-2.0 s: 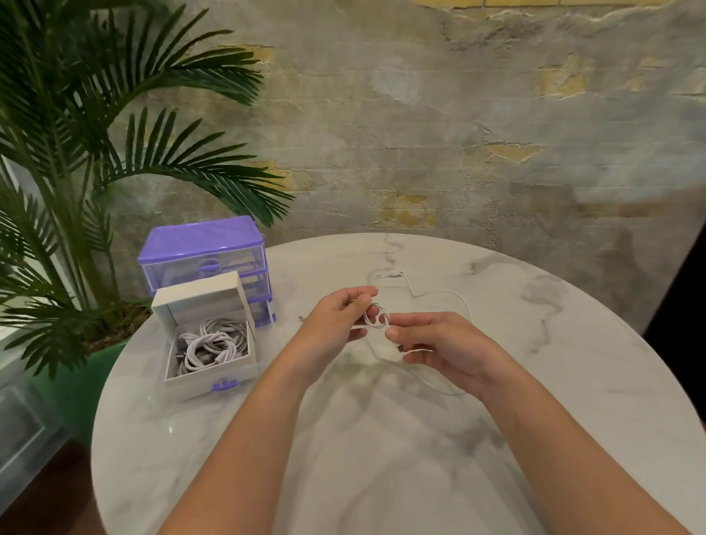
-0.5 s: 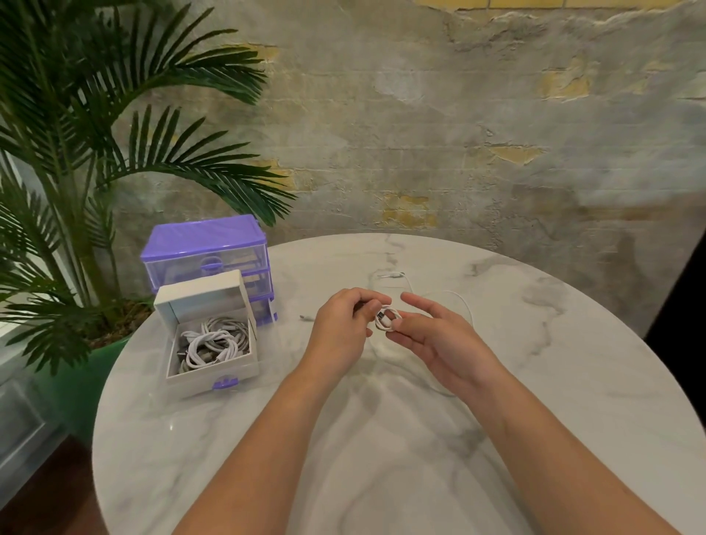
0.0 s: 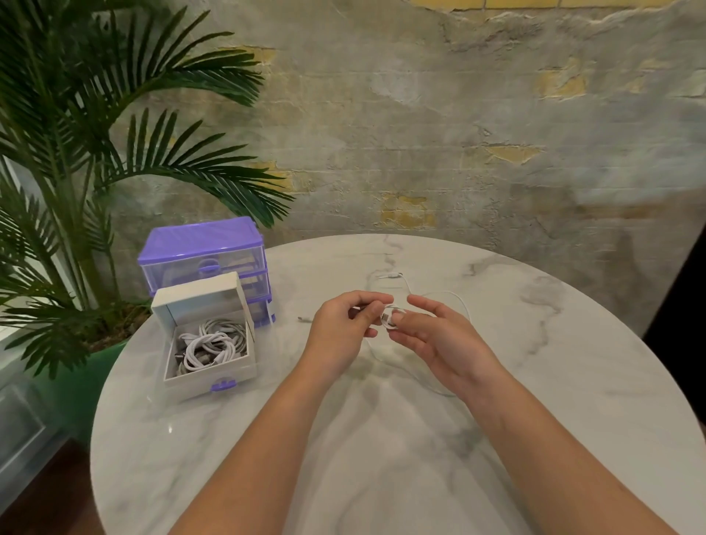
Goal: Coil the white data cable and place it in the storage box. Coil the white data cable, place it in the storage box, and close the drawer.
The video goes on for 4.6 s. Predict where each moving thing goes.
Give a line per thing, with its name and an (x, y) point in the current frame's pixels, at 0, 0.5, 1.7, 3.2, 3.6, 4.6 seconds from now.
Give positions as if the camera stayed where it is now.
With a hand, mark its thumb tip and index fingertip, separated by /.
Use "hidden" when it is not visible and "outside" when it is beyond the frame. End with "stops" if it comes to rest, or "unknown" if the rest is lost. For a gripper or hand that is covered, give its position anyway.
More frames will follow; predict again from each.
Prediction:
small coiled white cable: (390, 318) (393, 319) (389, 303) (222, 320) (209, 330) hidden
white USB data cable: (462, 302) (462, 302) (462, 302) (462, 302) (462, 302) (374, 342)
left hand: (380, 301)/(393, 296) (385, 303)/(397, 298) (377, 294)/(383, 297) (193, 341)/(194, 331) (194, 335)/(194, 331) (372, 331)/(374, 316)
right hand: (393, 317)/(403, 298) (387, 322)/(387, 309) (385, 304)/(387, 306) (218, 311)/(232, 322) (217, 321)/(223, 332) (399, 344)/(382, 341)

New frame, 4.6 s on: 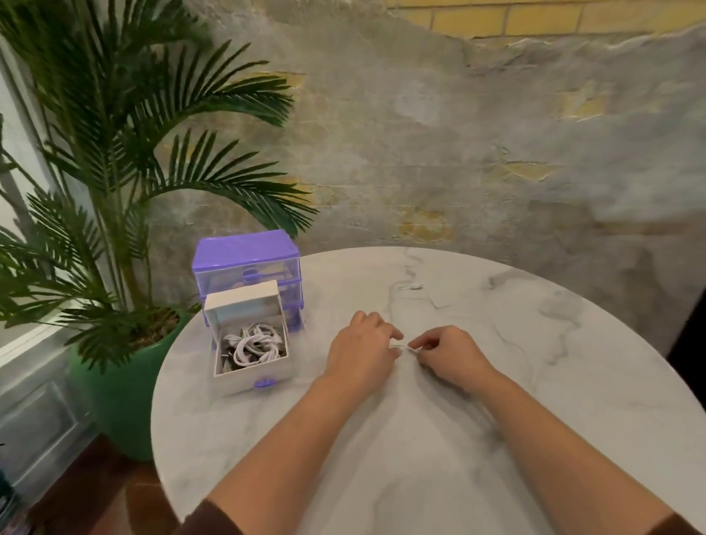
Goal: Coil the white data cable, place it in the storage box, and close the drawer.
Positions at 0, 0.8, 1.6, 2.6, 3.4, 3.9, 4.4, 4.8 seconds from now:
white USB data cable: (406, 347) (460, 368) (462, 385) (466, 487) (411, 300) (416, 298) (383, 321) (412, 308)
left hand: (400, 339)/(402, 325) (397, 318)/(399, 305) (377, 290)/(395, 304) (386, 296)/(407, 303) (357, 292)/(367, 303) (371, 292)/(360, 308) (330, 268)/(348, 257) (369, 292)/(389, 299)
right hand: (425, 352)/(408, 349) (452, 303)/(448, 309) (450, 311)/(444, 315) (417, 299)/(414, 303) (439, 310)/(427, 315) (444, 303)/(441, 315) (388, 341)/(395, 354) (435, 300)/(421, 313)

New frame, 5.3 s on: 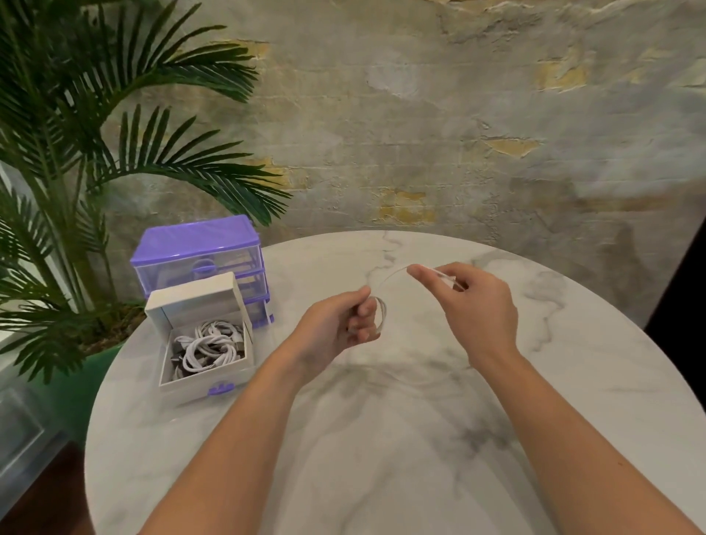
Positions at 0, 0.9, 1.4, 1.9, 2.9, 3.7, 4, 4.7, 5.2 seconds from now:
white USB data cable: (381, 309) (323, 281) (329, 304) (366, 302) (361, 297) (368, 302) (371, 301) (391, 301) (375, 300)
left hand: (370, 290)/(363, 314) (305, 269)/(306, 255) (298, 258)/(321, 253) (347, 289)/(367, 297) (348, 278)/(363, 297) (354, 279)/(371, 290) (360, 281)/(370, 298) (369, 298)/(379, 287) (371, 295)/(375, 286)
right hand: (415, 262)/(429, 285) (409, 291)/(404, 311) (360, 348)/(361, 361) (388, 292)/(370, 305) (395, 314)/(374, 277) (380, 301)/(370, 306) (380, 296)/(371, 307) (406, 293)/(402, 297) (387, 296)/(381, 303)

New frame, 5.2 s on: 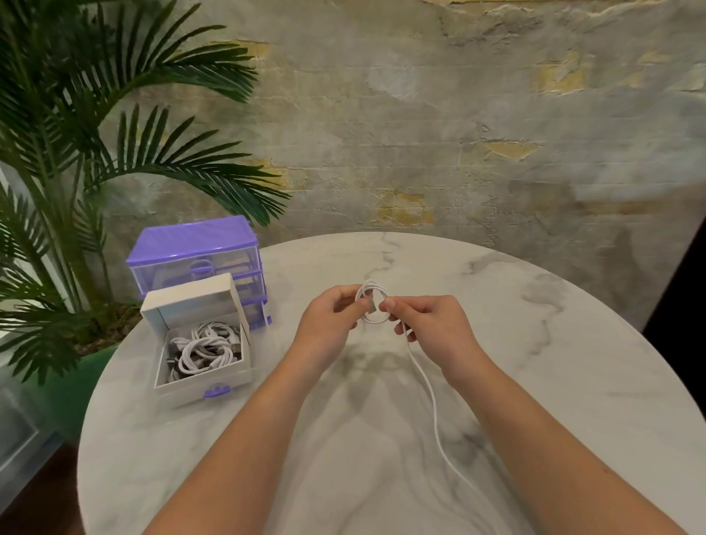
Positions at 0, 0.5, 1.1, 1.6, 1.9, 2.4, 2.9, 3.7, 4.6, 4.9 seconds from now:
white USB data cable: (373, 302) (385, 298) (372, 301) (352, 285) (372, 288) (376, 296) (378, 296) (383, 302) (356, 284) (366, 286)
left hand: (369, 297)/(374, 288) (376, 298)/(381, 309) (357, 295)/(366, 297) (334, 282)/(342, 282) (353, 288)/(364, 289) (360, 295)/(370, 296) (362, 295)/(372, 295) (367, 298)/(373, 295) (341, 282)/(344, 277) (349, 284)/(354, 279)
right hand: (385, 298)/(380, 305) (398, 292)/(392, 297) (382, 301)/(375, 300) (406, 386)/(414, 388) (418, 310)/(412, 320) (393, 348)/(396, 352) (421, 289)/(414, 290) (379, 307)/(376, 296) (347, 333)/(357, 313) (359, 323)/(364, 332)

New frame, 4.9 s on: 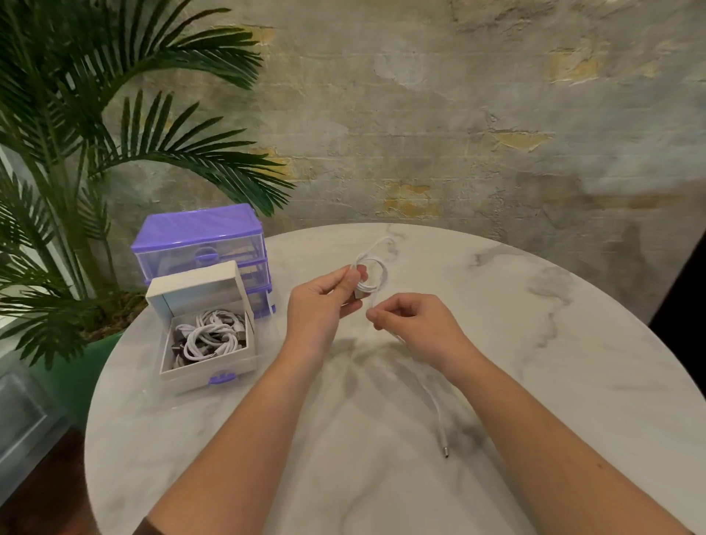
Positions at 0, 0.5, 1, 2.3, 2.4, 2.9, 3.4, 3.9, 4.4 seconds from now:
white USB data cable: (372, 276) (350, 266) (370, 277) (354, 284) (356, 285) (381, 301) (386, 304) (382, 304) (367, 286)
left hand: (355, 273)/(360, 268) (333, 262)/(341, 258) (351, 269)/(364, 268) (341, 267)/(346, 268) (341, 267)/(347, 268) (376, 284)/(377, 279) (379, 286)/(382, 283) (376, 284)/(378, 278) (354, 272)/(356, 269)
right hand: (364, 312)/(370, 321) (396, 323)/(405, 321) (383, 291)/(378, 288) (441, 302)/(434, 297) (451, 303)/(446, 300) (457, 268)/(445, 261) (444, 269)/(433, 267) (382, 305)/(382, 290) (390, 321)/(393, 290)

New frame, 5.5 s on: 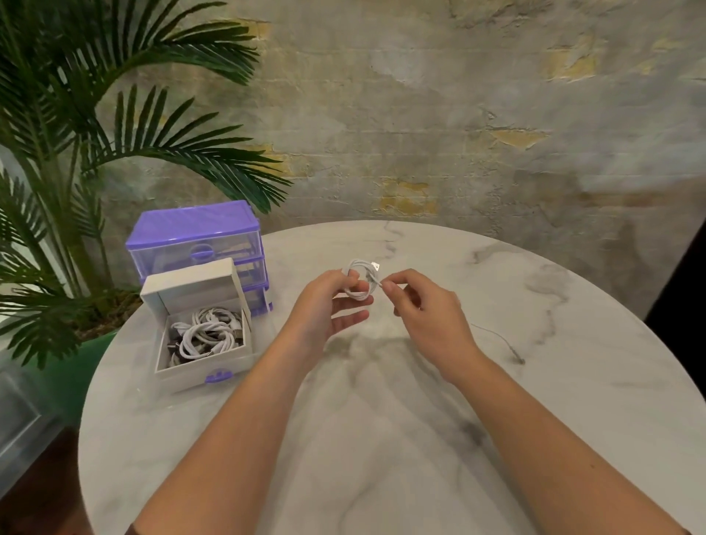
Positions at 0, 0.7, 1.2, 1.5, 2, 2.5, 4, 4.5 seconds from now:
white USB data cable: (362, 279) (367, 305) (353, 288) (360, 289) (385, 307) (379, 303) (354, 284) (360, 287)
left hand: (354, 277)/(362, 278) (374, 274)/(378, 296) (352, 265)/(358, 277) (357, 269)/(368, 275) (385, 290)/(391, 295) (376, 285)/(382, 289) (348, 263)/(357, 272) (348, 271)/(356, 260)
right hand: (384, 280)/(382, 287) (394, 279)/(393, 285) (423, 294)/(410, 286) (430, 290)/(418, 285) (425, 273)/(407, 265) (401, 296)/(378, 290) (367, 307)/(370, 306) (383, 297)/(386, 307)

